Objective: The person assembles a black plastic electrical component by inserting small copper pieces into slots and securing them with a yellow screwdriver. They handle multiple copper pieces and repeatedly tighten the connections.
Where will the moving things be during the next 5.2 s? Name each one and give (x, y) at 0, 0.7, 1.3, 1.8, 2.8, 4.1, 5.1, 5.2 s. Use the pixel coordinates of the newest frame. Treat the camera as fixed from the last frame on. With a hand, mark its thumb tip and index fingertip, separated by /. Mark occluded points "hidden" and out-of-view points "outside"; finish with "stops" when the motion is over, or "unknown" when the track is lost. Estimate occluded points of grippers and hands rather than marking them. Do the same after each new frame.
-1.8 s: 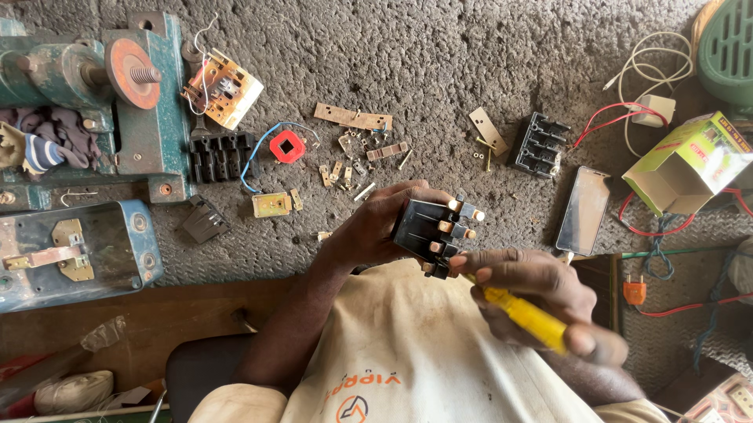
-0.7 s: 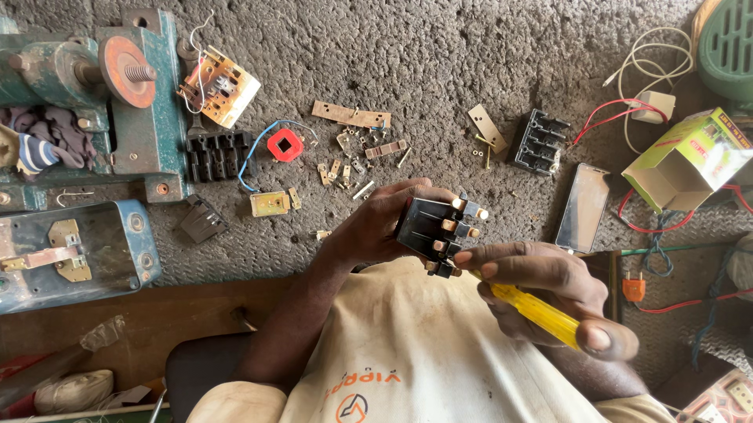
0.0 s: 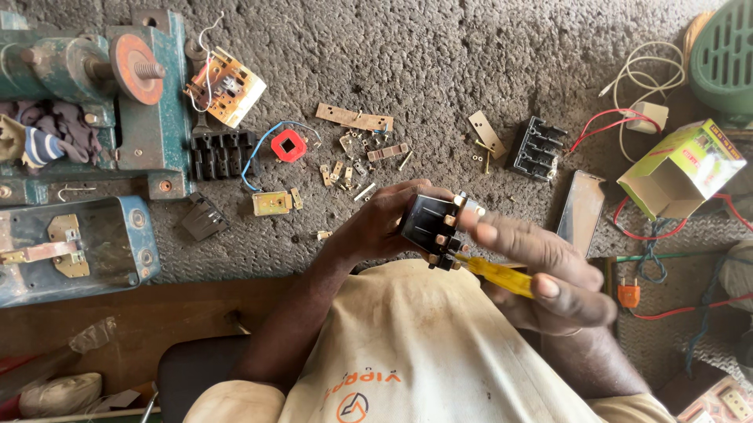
black plastic contact block with copper contacts: (435, 228) (439, 224) (439, 219) (440, 218) (434, 212) (437, 211) (409, 194) (399, 199)
yellow screwdriver: (492, 273) (480, 287) (483, 280) (486, 255) (504, 253) (540, 334) (479, 189) (476, 196)
left hand: (441, 255)/(449, 200) (444, 252)/(450, 197) (445, 251)/(450, 193) (443, 246)/(448, 189) (441, 243)/(444, 184) (442, 239)/(445, 183) (412, 224)/(419, 180) (408, 227)/(418, 193)
right hand: (465, 284)/(539, 278) (469, 279)/(533, 270) (487, 289)/(532, 256) (472, 260)/(520, 233) (514, 248)/(533, 225) (510, 261)/(527, 243) (462, 190)/(468, 170) (485, 186)/(487, 176)

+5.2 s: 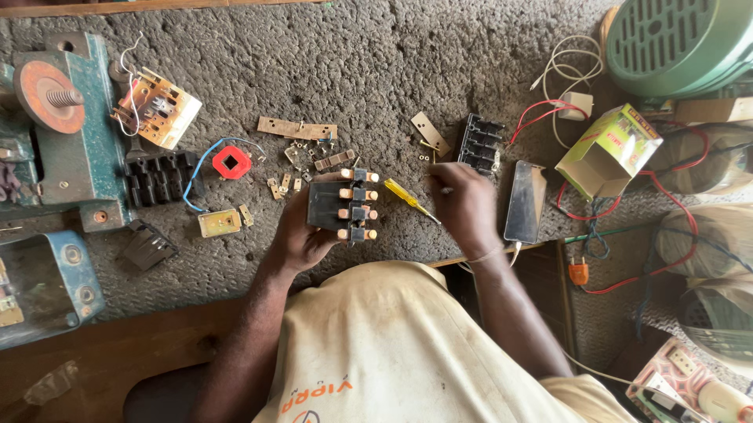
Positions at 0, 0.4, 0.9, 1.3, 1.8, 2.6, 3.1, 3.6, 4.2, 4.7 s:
black plastic contact block with copper contacts: (342, 206) (365, 231) (386, 250) (388, 274) (389, 280) (389, 276) (386, 276) (385, 272) (383, 268) (378, 263)
small copper contact strip: hidden hidden hidden (440, 261) (432, 254) (422, 256) (419, 256) (408, 243) (401, 238) hidden
left hand: (355, 233)/(360, 198) (376, 242)/(371, 196) (393, 263)/(390, 215) (395, 281)/(399, 233) (399, 296)/(403, 237) (397, 290)/(405, 230) (397, 289)/(402, 232) (398, 289)/(403, 235) (397, 286)/(402, 233) (389, 282)/(390, 232)
right hand: (429, 182)/(430, 172) (449, 188)/(451, 186) (467, 199)/(465, 192) (466, 252)/(466, 244) (438, 271)/(440, 261) (432, 271)/(430, 262) (431, 276)/(425, 264) (431, 273)/(420, 257) (423, 265)/(410, 249) (432, 196)/(427, 185)

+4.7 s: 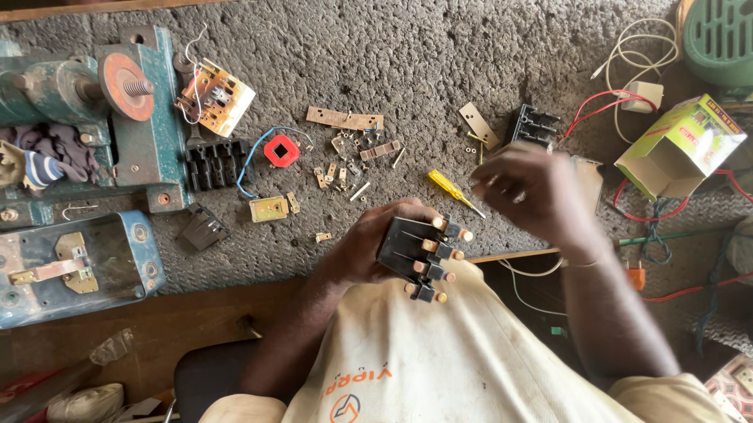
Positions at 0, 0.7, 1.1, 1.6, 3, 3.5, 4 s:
black plastic contact block with copper contacts: (420, 255) (423, 188) (406, 189) (380, 225) (399, 216) (401, 216) (409, 230)
left hand: (430, 275)/(434, 224) (394, 179)/(399, 162) (398, 220)/(394, 184) (356, 253)/(401, 205) (380, 253)/(417, 206) (378, 252)/(421, 199) (396, 266)/(431, 218)
right hand: (479, 190)/(475, 179) (463, 155)/(428, 161) (460, 172)/(444, 160) (516, 170)/(508, 159) (431, 227)/(437, 227) (441, 233)/(455, 241) (452, 241)/(454, 229)

